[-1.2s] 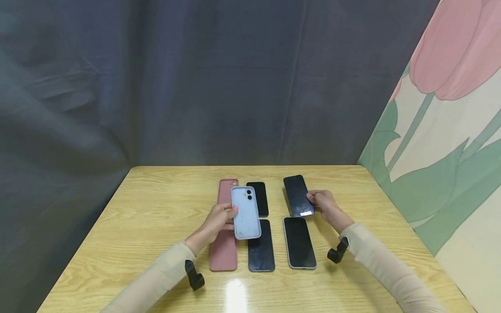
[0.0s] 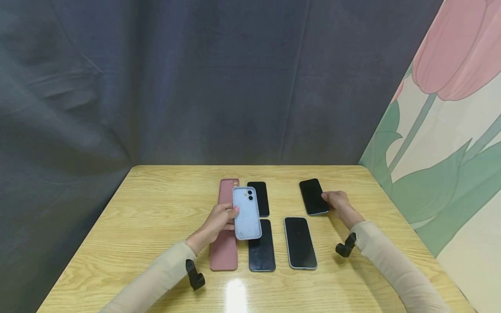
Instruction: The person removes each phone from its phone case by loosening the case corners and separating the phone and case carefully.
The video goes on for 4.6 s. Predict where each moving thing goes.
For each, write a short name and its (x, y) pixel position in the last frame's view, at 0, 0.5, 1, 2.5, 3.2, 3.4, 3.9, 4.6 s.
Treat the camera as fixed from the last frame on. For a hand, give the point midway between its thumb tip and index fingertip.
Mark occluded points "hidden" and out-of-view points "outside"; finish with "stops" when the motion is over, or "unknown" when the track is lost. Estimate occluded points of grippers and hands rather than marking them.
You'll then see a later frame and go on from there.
light blue phone case: (247, 213) (246, 212) (250, 209) (271, 195) (282, 193) (285, 194) stops
left hand: (246, 209) (245, 209) (249, 204) (268, 188) (279, 187) (282, 186) (282, 188) (279, 194)
right hand: (328, 194) (329, 197) (331, 197) (318, 210) (314, 218) stops

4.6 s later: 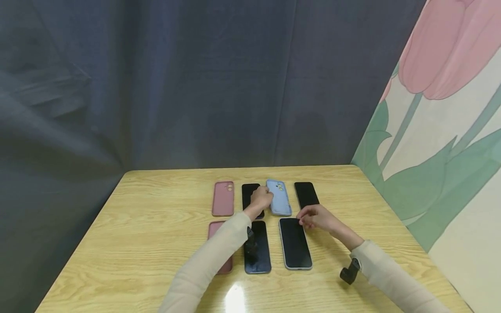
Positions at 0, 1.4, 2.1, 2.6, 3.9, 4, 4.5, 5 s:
black-screen smartphone: (295, 243) (296, 243) (295, 242) (295, 242) (293, 224) (292, 222) (286, 221) (282, 215)
light blue phone case: (295, 243) (296, 243) (295, 242) (295, 242) (293, 224) (292, 222) (286, 221) (282, 215)
left hand: (274, 195) (274, 195) (273, 196) (272, 198) (274, 200) (276, 201) (283, 208) (283, 207)
right hand: (307, 219) (302, 227) (302, 221) (303, 219) (303, 201) (302, 200) (297, 197) (292, 192)

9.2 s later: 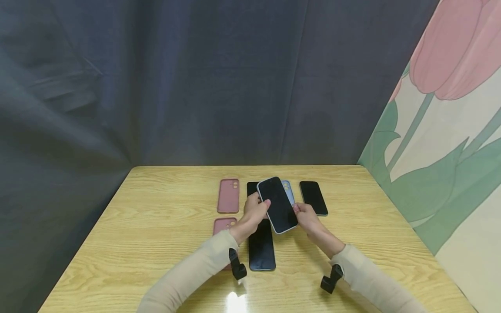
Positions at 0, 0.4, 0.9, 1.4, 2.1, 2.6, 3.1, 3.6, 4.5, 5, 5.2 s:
black-screen smartphone: (277, 205) (277, 206) (272, 208) (272, 210) (273, 214) (273, 213) (275, 214) (276, 215) (281, 215) (291, 217) (294, 218)
light blue phone case: (277, 205) (277, 206) (272, 208) (272, 210) (273, 214) (273, 213) (275, 215) (276, 216) (267, 220) stops
left hand: (275, 198) (275, 199) (269, 203) (270, 204) (272, 206) (271, 206) (273, 209) (275, 208) (274, 210) stops
right hand: (297, 210) (295, 211) (292, 215) (294, 211) (290, 216) (289, 210) (290, 208) (290, 208) (294, 210) (304, 208) (309, 210)

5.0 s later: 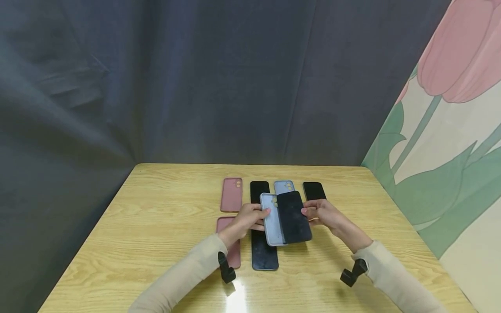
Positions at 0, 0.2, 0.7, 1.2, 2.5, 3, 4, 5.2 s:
black-screen smartphone: (294, 217) (298, 219) (314, 227) (326, 238) (329, 242) stops
light blue phone case: (273, 220) (275, 221) (275, 222) (277, 223) (281, 231) (282, 233) (295, 239) (295, 241)
left hand: (276, 210) (276, 211) (275, 212) (278, 214) (283, 220) (284, 223) (297, 228) (286, 230)
right hand: (308, 209) (313, 210) (330, 220) (340, 229) (345, 235) (343, 233) (337, 218) (332, 214)

